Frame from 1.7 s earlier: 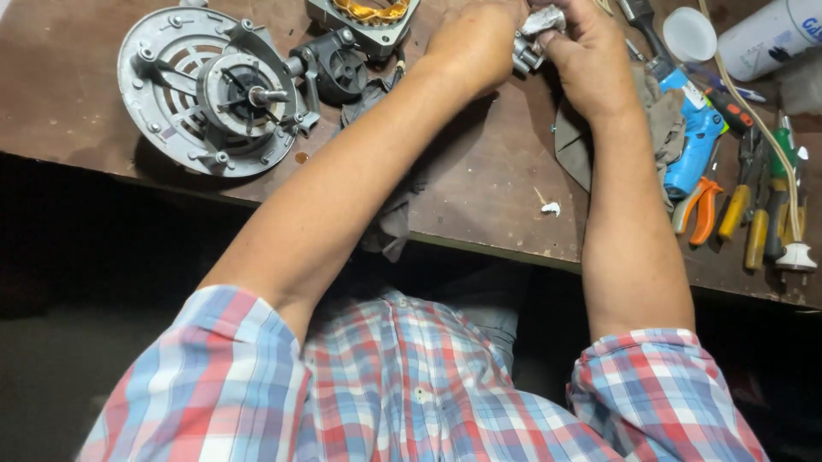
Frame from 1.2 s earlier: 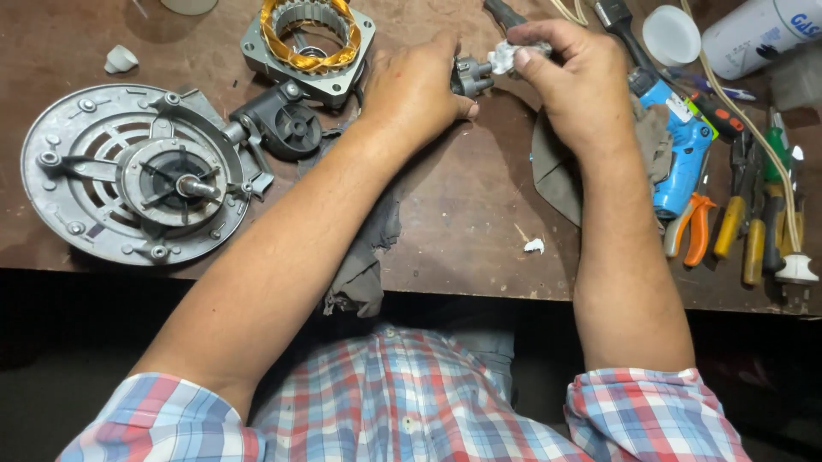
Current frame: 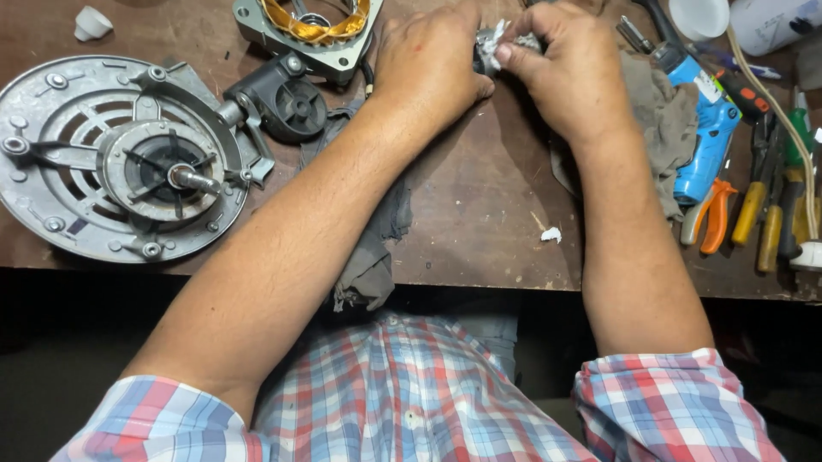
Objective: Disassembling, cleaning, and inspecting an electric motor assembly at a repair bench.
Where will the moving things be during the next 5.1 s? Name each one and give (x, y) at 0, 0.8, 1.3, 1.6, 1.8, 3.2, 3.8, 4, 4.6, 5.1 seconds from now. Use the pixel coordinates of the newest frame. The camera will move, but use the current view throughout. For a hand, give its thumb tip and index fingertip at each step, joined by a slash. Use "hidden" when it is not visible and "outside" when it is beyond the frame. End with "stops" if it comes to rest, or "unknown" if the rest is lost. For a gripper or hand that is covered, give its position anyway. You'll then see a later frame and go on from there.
small metal gearbox: (482, 54) (477, 52) (507, 34) (506, 28) (506, 17) (487, 25) (494, 25) (491, 17) (508, 36) (507, 34)
crumpled white tissue: (498, 45) (482, 34) (551, 7) (552, 17) outside (505, 18) (522, 29) (510, 25) (522, 25) (526, 22)
left hand: (490, 87)/(472, 30) (492, 84)/(456, 30) (468, 60)/(508, 11) (506, 75)/outside (499, 52)/(503, 0) (481, 52)/(497, 6) (495, 46)/outside (492, 41)/outside (494, 40)/(499, 19) (491, 52)/(505, 9)
right hand: (500, 52)/(508, 45) (490, 41)/(477, 26) (555, 5)/(564, 4) (528, 17)/(537, 9) (560, 3)/outside (532, 46)/(504, 22) (511, 39)/(514, 34) (505, 34)/(511, 42) (523, 15)/(529, 21) (534, 6)/(535, 15)

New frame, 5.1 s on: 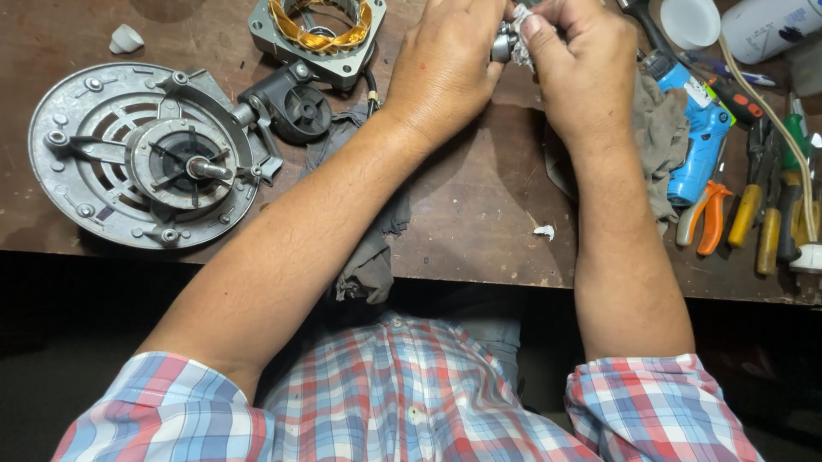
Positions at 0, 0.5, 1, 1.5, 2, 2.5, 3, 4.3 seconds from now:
small metal gearbox: (503, 44) (504, 46) (495, 48) (486, 42) (479, 53) (486, 46) (510, 34) (490, 23)
crumpled white tissue: (521, 32) (527, 21) (532, 22) (525, 30) (507, 30) (533, 26) (553, 21) (567, 15)
left hand: (488, 61)/(500, 20) (519, 81)/(519, 11) outside/(521, 22) outside/(502, 11) outside/(498, 15) outside/(487, 25) (504, 19)/(488, 25) outside/(508, 38)
right hand: (529, 17)/(530, 26) (533, 43)/outside (510, 38)/(528, 24) (507, 30)/(528, 19) (483, 52)/(503, 34) (519, 28)/(537, 12) (536, 6)/(541, 1) (556, 21)/outside

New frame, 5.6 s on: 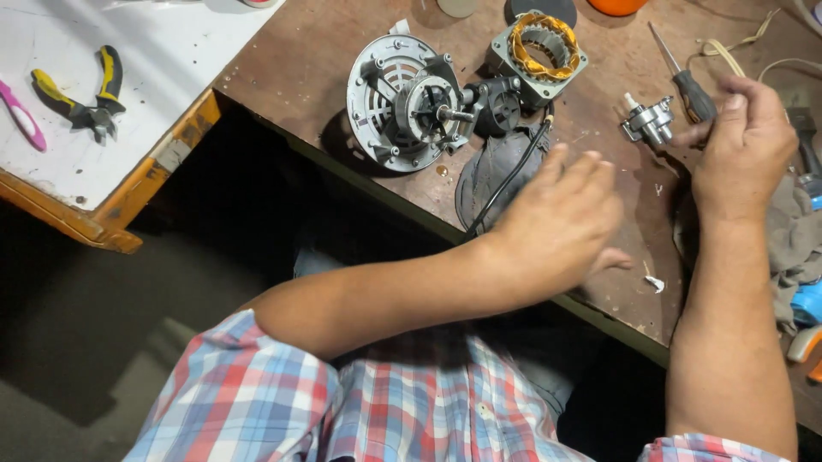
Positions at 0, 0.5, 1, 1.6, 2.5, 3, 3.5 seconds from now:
round metal motor housing with rotor: (406, 104) (406, 104) (406, 104) (408, 111) (383, 94) stops
left hand: (630, 264)/(607, 201) (522, 293)/(531, 246) (355, 183)/(356, 94) (374, 162)/(403, 51) unknown
right hand: (734, 95)/(717, 87) (669, 111)/(668, 122) (605, 102)/(618, 82) (525, 122)/(529, 108) (664, 206)/(664, 194) unknown

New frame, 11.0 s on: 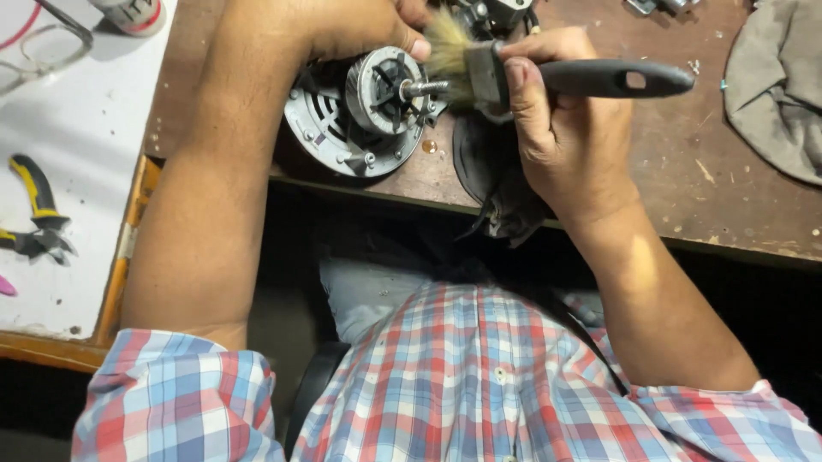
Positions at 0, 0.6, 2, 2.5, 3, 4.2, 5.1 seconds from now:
black-handled paintbrush: (527, 77) (499, 63) (499, 107) (477, 147) (439, 204) (465, 181) (737, 124)
round metal motor housing with rotor: (360, 103) (352, 106) hidden hidden (385, 86) (403, 84) (371, 86)
left hand: (423, 52)/(438, 60) (412, 65)/(434, 52) unknown
right hand: (520, 61)/(512, 55) (493, 51)/(501, 60) (519, 51)/(527, 129) (482, 100)/(473, 133) (432, 189)/(433, 192) (454, 176)/(456, 159) (749, 164)/(711, 129)

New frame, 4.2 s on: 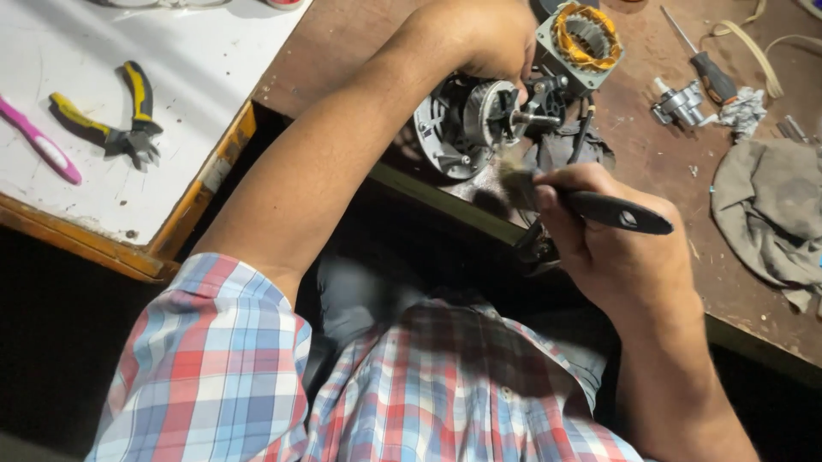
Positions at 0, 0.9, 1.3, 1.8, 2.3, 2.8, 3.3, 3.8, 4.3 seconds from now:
black-handled paintbrush: (559, 199) (727, 222) (736, 210) stops
round metal motor housing with rotor: (469, 119) (460, 110) (454, 104) (454, 104) (454, 104) (445, 100) (444, 78) (455, 51) (490, 35)
stator with copper windings: (579, 45) (579, 45) (579, 45) (579, 45) (579, 45) (578, 40) (573, 43) (600, 48) (615, 27)
dark grey rag: (572, 154) (572, 154) (573, 159) (532, 148) (574, 186) stops
left hand: (526, 101)/(520, 85) (594, 128)/(548, 129) (445, 213)/(445, 190) (448, 183)/(458, 165) (447, 231)/(458, 202) (431, 93)/(395, 79) (430, 63)/(433, 62) (427, 6)/(411, 41) outside
right hand: (546, 194)/(550, 181) (729, 256)/(706, 222) (516, 199)/(531, 183) (494, 189)/(493, 180) (628, 98)/(678, 27) (584, 92)/(631, 24) (574, 101)/(610, 32) (613, 57)/(611, 24) (545, 76)/(538, 38)

